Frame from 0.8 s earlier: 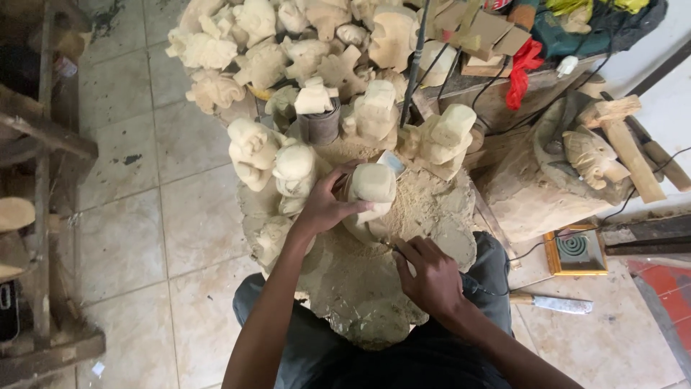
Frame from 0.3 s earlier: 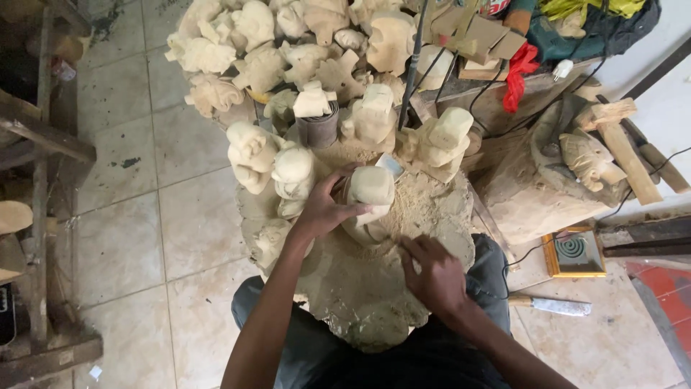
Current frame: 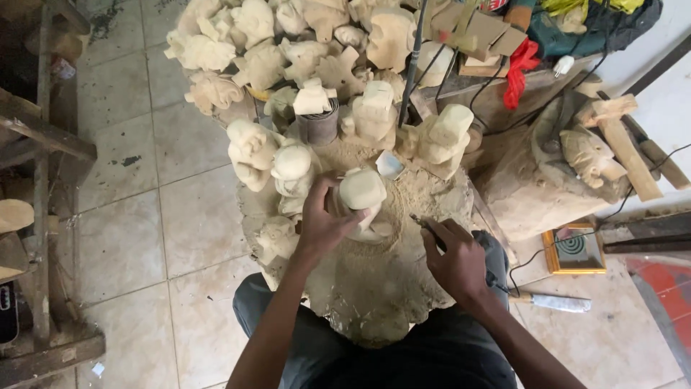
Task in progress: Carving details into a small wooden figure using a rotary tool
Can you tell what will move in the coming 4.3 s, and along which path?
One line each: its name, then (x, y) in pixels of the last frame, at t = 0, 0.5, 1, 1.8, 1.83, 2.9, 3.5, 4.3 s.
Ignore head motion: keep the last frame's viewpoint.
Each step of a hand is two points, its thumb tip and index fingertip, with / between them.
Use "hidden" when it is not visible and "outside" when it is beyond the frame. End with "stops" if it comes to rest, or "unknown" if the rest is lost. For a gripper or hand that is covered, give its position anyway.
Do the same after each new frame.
small pale wooden figure: (364, 201) (352, 218) (356, 214) (351, 212) (350, 212) (346, 212) (349, 212) (346, 218)
black corded rotary tool: (434, 234) (413, 241) (416, 237) (414, 231) (415, 231) (409, 230) (414, 233) (418, 235)
left hand: (370, 207)/(346, 182) (361, 223)/(328, 217) (362, 214)/(327, 215) (361, 207)/(325, 215) (361, 207)/(325, 216) (356, 207)/(320, 212) (354, 208)/(326, 212) (348, 211)/(323, 210)
right hand: (424, 228)/(425, 220) (402, 232)/(401, 221) (406, 232)/(406, 218) (406, 225)/(402, 212) (407, 225)/(403, 212) (400, 226)/(398, 211) (404, 227)/(402, 211) (406, 224)/(406, 212)

